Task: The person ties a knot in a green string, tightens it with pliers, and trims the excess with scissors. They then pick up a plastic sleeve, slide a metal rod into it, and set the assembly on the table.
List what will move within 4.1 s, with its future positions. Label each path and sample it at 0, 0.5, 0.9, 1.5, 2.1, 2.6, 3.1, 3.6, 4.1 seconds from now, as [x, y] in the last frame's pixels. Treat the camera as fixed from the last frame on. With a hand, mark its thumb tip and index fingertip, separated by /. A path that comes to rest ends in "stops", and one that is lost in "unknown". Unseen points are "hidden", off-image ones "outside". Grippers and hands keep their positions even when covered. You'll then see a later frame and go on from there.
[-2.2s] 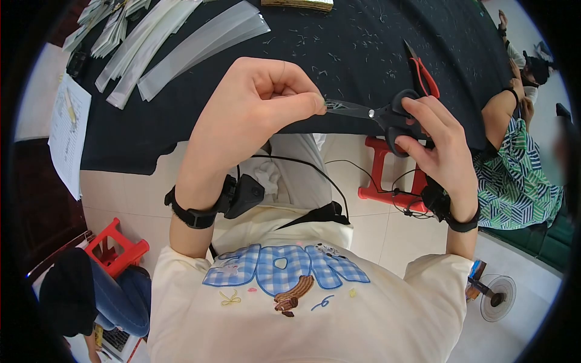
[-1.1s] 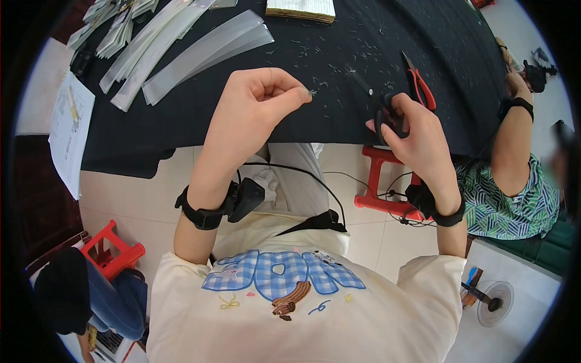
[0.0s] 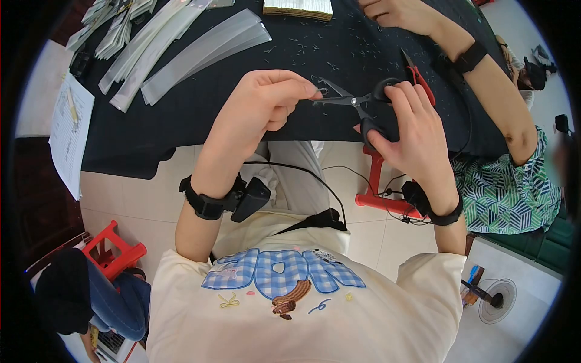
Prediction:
black scissors: [357, 102] [363, 99] [365, 110] stops
thin green string with hooks: [320, 92] [314, 80] [319, 105] [320, 106] [322, 107] [322, 105] [321, 103] [320, 100] hidden
left hand: [309, 89]/[315, 96] [302, 79]/[305, 81] [309, 101]/[311, 105] [310, 105]/[311, 109] stops
right hand: [376, 129]/[388, 92] [381, 129]/[393, 93] [391, 137]/[395, 100] [390, 134]/[394, 104] [391, 134]/[395, 110] [390, 135]/[396, 111] [388, 131]/[393, 110] [385, 136]/[394, 117] [388, 136]/[395, 121]

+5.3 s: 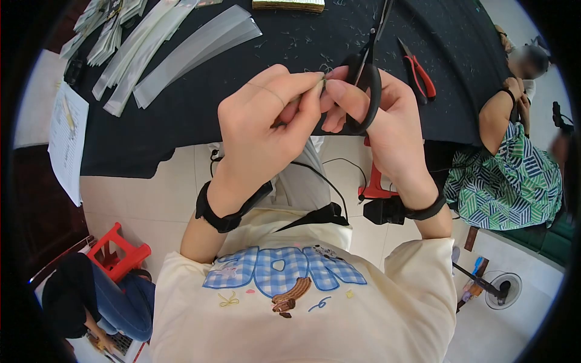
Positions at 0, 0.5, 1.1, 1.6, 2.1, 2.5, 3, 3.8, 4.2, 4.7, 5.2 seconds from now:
black scissors: [370, 45] [359, 43] [371, 45] [387, 72] [380, 66] [378, 70] [378, 84] [372, 78] [380, 67] [371, 67] [371, 67]
thin green string with hooks: [324, 80] [324, 76] [316, 73] [316, 76] [325, 89] [326, 92] [327, 97] [327, 99] [341, 99] [345, 85] [379, 23]
left hand: [309, 90]/[316, 80] [309, 92]/[317, 83] [302, 76]/[308, 74] [305, 77]/[308, 77] [314, 89]/[316, 89] [314, 94]/[318, 98] [314, 96]/[317, 100] [314, 105]/[316, 105] [318, 110]/[331, 104] [316, 104]/[331, 90] [345, 43]/[357, 20]
right hand: [333, 89]/[324, 82] [329, 86]/[322, 87] [357, 67]/[356, 64] [361, 105]/[379, 113] [336, 98]/[342, 89] [336, 101]/[341, 92] [334, 110]/[344, 99] [349, 100]/[359, 89] [387, 83]/[397, 66] [370, 83]/[349, 81] [402, 17]/[370, 19]

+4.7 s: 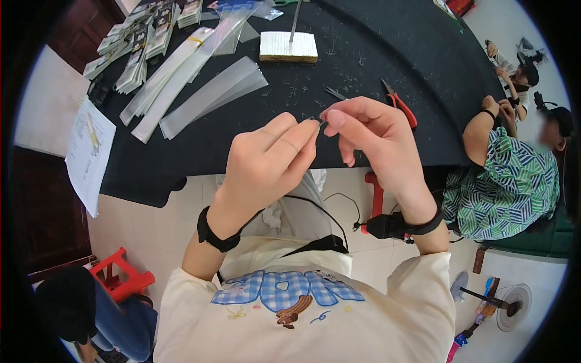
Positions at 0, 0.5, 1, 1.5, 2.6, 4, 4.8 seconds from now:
thin green string with hooks: [321, 122] [333, 79] outside outside outside outside outside
clear plastic sleeve: [212, 95] [212, 95] [212, 95] [212, 95] [212, 95] [212, 95] [198, 109]
left hand: [304, 137]/[311, 126] [315, 94]/[318, 80] outside outside [290, 5]/[300, 3] [291, 8]/[299, 7] [286, 12]/[294, 7]
right hand: [336, 118]/[325, 119] [344, 72]/[330, 76] outside outside outside outside [203, 122]/[205, 118]

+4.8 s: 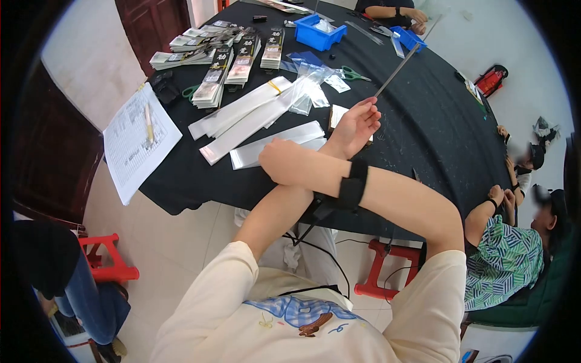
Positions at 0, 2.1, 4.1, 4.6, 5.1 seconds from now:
clear plastic sleeve: [263, 152] [452, 95] [480, 38] [465, 34] [450, 32]
right hand: [274, 168]/[276, 165] [439, 98]/[438, 94] [433, 30]/[434, 38] [423, 30]/[427, 39] [415, 41]/[419, 45]

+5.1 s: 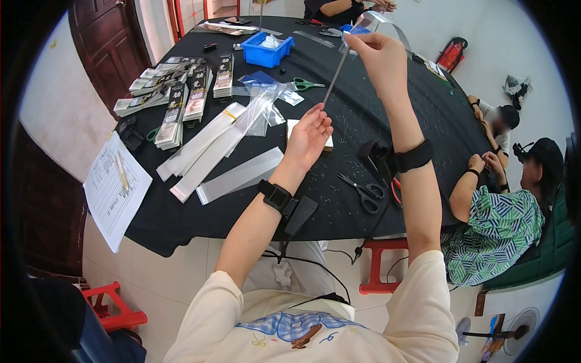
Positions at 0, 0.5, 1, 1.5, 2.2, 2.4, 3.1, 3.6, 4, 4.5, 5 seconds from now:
clear plastic sleeve: [377, 20] [355, 42] [340, 69] [341, 75] [341, 76] [345, 77] [354, 3] [273, 123] [265, 122] [260, 115] [260, 115]
right hand: [348, 38]/[355, 41] [334, 76]/[338, 78] [323, 105]/[326, 104] [357, 72]/[357, 63] [361, 41]/[361, 44] [366, 37]/[366, 40] outside [269, 80]/[270, 92] [264, 90]/[271, 91] [281, 165]/[245, 139] [310, 214]/[270, 193]

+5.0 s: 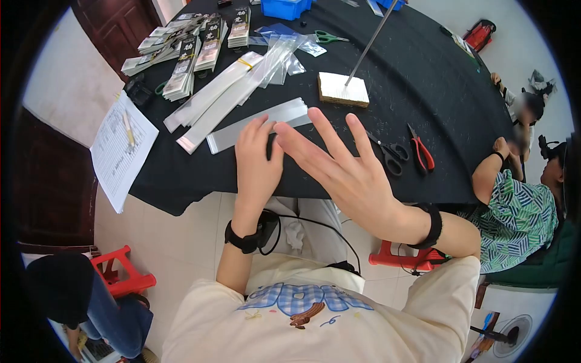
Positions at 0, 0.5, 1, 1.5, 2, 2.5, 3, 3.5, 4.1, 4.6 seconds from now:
left hand: [280, 140]/[272, 123] [292, 139]/[294, 145] [302, 141]/[300, 150] [272, 136]/[261, 122] [274, 141]/[265, 126] [275, 141]/[266, 126] [273, 140]/[268, 125] stops
right hand: [332, 166]/[286, 137] [319, 173]/[301, 144] [324, 178]/[303, 146] [383, 112]/[346, 100] [383, 122]/[357, 118] [388, 130]/[356, 131] [382, 144]/[371, 132] [434, 109]/[432, 100] [390, 104]/[396, 102] [374, 91]/[377, 82]

